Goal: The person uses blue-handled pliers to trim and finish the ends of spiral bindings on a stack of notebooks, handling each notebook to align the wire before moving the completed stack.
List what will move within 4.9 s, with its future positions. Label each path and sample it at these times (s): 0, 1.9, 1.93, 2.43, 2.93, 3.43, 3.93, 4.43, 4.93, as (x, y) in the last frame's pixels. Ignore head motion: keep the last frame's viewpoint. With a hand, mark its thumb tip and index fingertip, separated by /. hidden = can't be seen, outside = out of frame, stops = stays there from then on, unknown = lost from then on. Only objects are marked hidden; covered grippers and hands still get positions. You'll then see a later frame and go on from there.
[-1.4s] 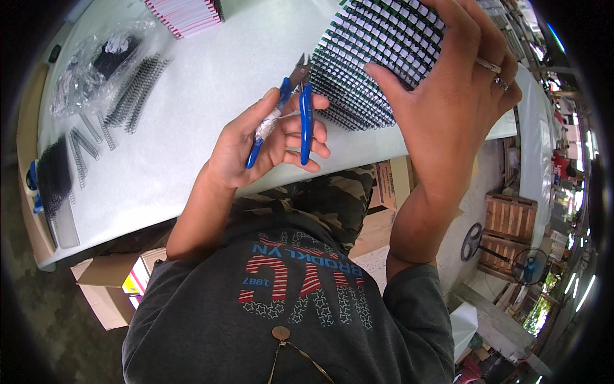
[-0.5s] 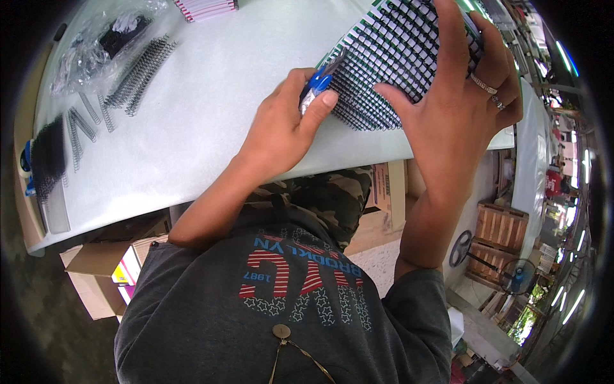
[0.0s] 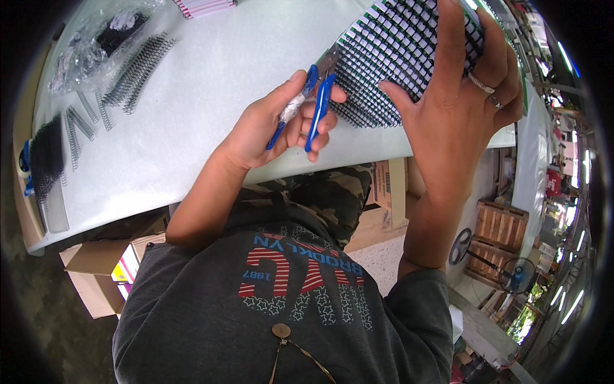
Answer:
blue-handled pliers: (312, 94) (303, 106) (303, 106) (303, 110) stops
left hand: (291, 67)/(348, 99) (288, 80)/(331, 108) (294, 83)/(328, 109) (290, 85)/(333, 111) (292, 87)/(328, 112) (294, 90)/(324, 115) (300, 98)/(313, 114) (296, 97)/(313, 114) (301, 104)/(307, 115)
right hand: (428, 86)/(442, 8) (438, 102)/(446, 17) (438, 102)/(445, 17) (438, 97)/(444, 14) (439, 98)/(444, 16) (438, 102)/(445, 18) (433, 92)/(441, 13) stops

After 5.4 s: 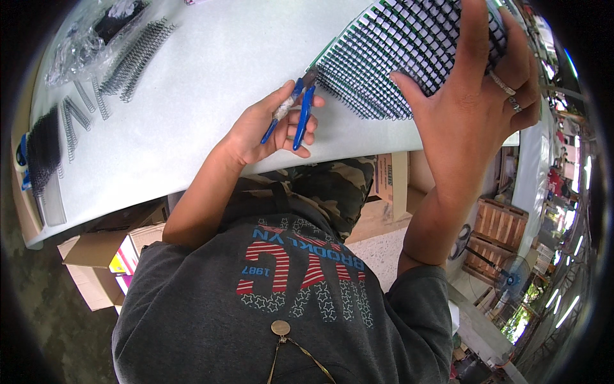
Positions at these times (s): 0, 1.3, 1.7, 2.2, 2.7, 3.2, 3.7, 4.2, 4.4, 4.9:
blue-handled pliers: (297, 104) (270, 85) (247, 76) (221, 74) stops
stack of green spiral notebooks: (404, 56) (404, 58) (411, 65) (360, 25) (359, 5) outside outside outside outside outside
left hand: (286, 81)/(323, 105) (270, 78)/(278, 89) (240, 76)/(246, 72) (281, 100)/(262, 66) (314, 119)/(302, 73) (203, 34)/(187, 20) outside outside (193, 1)/outside (193, 6)/outside
right hand: (443, 78)/(462, 4) (437, 76)/(477, 12) (379, 113)/(463, 102) (354, 119)/(410, 70) (341, 111)/(403, 68) (298, 52)/(370, 27) (265, 4)/outside outside outside outside

